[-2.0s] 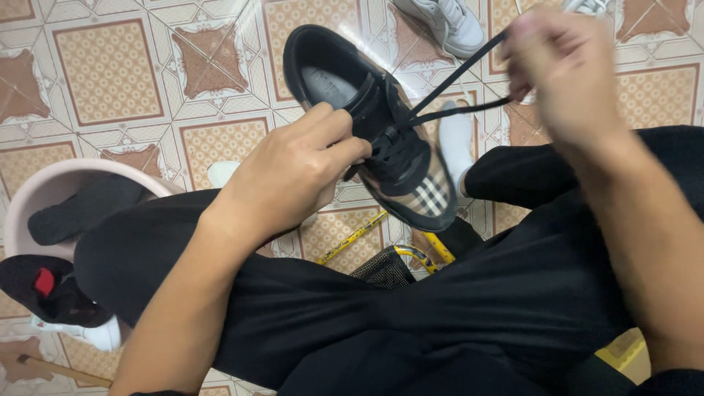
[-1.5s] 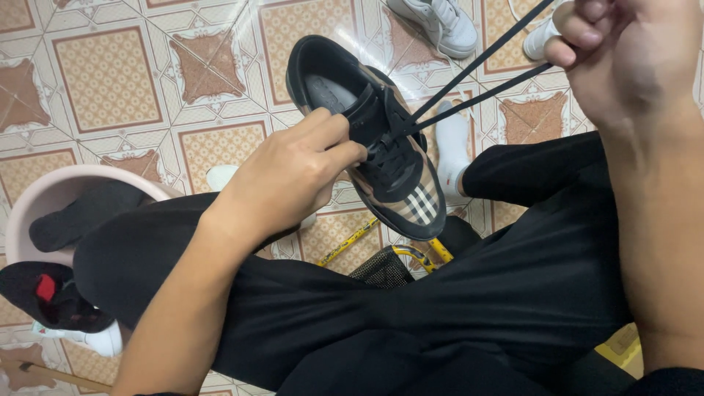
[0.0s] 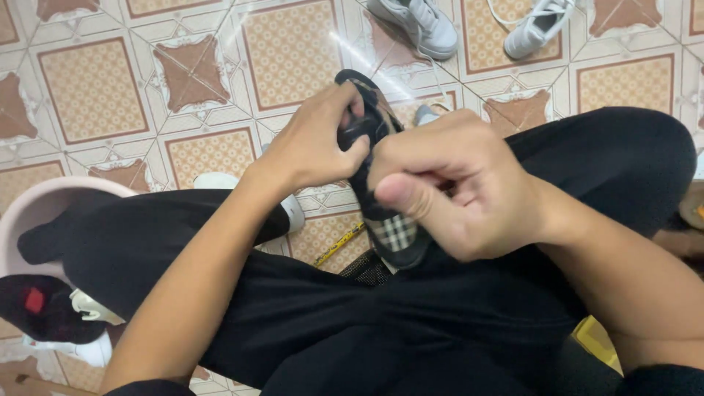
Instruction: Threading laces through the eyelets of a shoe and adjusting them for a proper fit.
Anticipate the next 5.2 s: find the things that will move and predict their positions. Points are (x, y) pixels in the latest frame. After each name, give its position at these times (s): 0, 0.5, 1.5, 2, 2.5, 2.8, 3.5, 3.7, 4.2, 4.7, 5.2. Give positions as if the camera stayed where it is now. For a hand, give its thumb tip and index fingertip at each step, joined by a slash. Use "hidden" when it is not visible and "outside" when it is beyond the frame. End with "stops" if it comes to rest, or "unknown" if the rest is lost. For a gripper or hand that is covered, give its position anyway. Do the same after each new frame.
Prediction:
black and beige plaid sneaker: (374, 165) (374, 173) (354, 154) (339, 153) (343, 156) (347, 169) (343, 152) (345, 152) (337, 169) (296, 159) (346, 134)
black shoelace: (368, 176) (418, 138) (435, 109) (379, 143) (389, 120) (376, 166) (373, 157) (373, 157) (377, 174) (388, 160) (363, 136)
left hand: (360, 144)/(352, 122) (368, 139)/(352, 150) (338, 82)/(332, 105) (358, 102)/(343, 117) (374, 112)/(342, 131) (385, 131)/(362, 136) (385, 113)/(334, 133) (385, 111)/(337, 130) (376, 124)/(348, 131) (329, 126)/(315, 122) (359, 69)/(335, 91)
right hand: (375, 186)/(397, 217) (475, 86)/(466, 130) (628, 43)/(649, 74) (417, 147)/(418, 152) (389, 157)/(397, 144) (407, 164)/(412, 161) (395, 148)/(400, 143) (397, 148)/(394, 143) (416, 187)/(411, 185) (451, 113)/(445, 88) (382, 144)/(381, 132)

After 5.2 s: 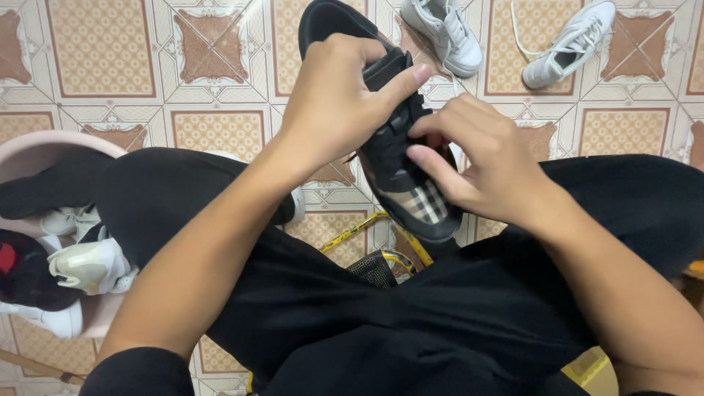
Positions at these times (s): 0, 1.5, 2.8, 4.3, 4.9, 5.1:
black and beige plaid sneaker: (391, 132) (406, 50) (417, 52) (402, 34) (397, 37) (396, 38)
black shoelace: (401, 137) (417, 58) (418, 93) (402, 99) (415, 88) (407, 93)
left hand: (420, 72)/(386, 90) (398, 75)/(391, 67) (391, 65)/(393, 58) (369, 46)/(368, 30) (399, 79)/(385, 73) (389, 69)/(380, 62)
right hand: (419, 149)/(421, 137) (432, 111)/(433, 111) (437, 174)/(439, 166) (434, 180)/(432, 198) (427, 128)/(413, 144) (421, 151)/(422, 167)

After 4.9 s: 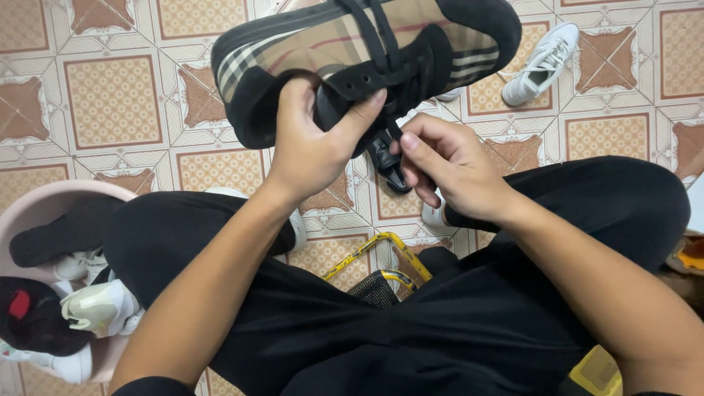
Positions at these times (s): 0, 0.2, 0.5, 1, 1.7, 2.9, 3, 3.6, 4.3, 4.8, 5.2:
black and beige plaid sneaker: (368, 61) (368, 61) (342, 43) (368, 59) (347, 46) (356, 52) (361, 52) (291, 31) (347, 85) (369, 109) (373, 123)
black shoelace: (393, 105) (386, 110) (355, 120) (382, 120) (378, 123) (395, 98) (386, 109) (341, 89) (372, 93) (380, 172) (405, 140)
left hand: (374, 97)/(362, 93) (364, 89)/(356, 84) (316, 51)/(317, 36) (368, 86)/(352, 86) (352, 67)/(345, 70) (379, 101)/(373, 84) (366, 87)/(353, 83) (268, 24)/(264, 7) (354, 94)/(352, 82) (376, 127)/(366, 125) (385, 142)/(379, 142)
right hand: (407, 140)/(396, 157) (403, 163)/(406, 178) (395, 221)/(402, 225) (396, 159)/(373, 163) (415, 219)/(385, 225) (396, 149)/(384, 180) (391, 171)/(386, 200) (395, 247)/(403, 239) (396, 212)/(387, 199) (409, 172)/(402, 156) (415, 164)/(409, 154)

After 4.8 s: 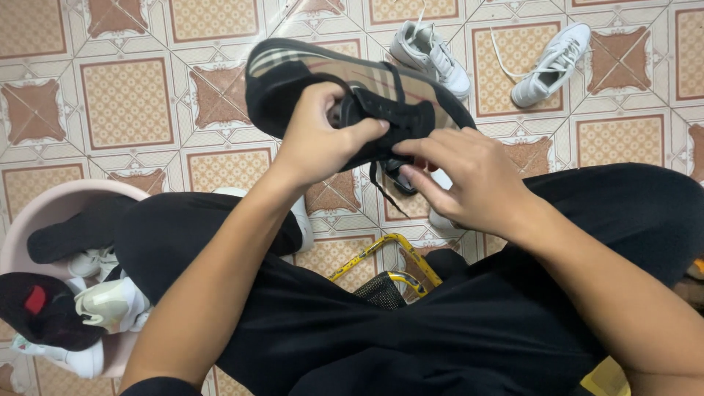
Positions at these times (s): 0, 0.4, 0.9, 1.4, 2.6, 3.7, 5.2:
black and beige plaid sneaker: (368, 108) (372, 121) (374, 124) (376, 136) (386, 190) (398, 157) (402, 123)
black shoelace: (380, 171) (404, 138) (410, 151) (402, 168) (379, 185) (405, 139) (417, 125)
left hand: (376, 126)/(365, 124) (385, 141)/(379, 141) (392, 158)/(384, 158) (389, 168)/(383, 164) (399, 149)/(392, 136) (384, 150)/(390, 162) (381, 88)/(415, 132)
right hand: (409, 170)/(401, 154) (415, 162)/(409, 152) (417, 178)/(412, 181) (415, 198)/(412, 198) (392, 193)/(383, 201) (416, 159)/(401, 141) (450, 136)/(408, 128)

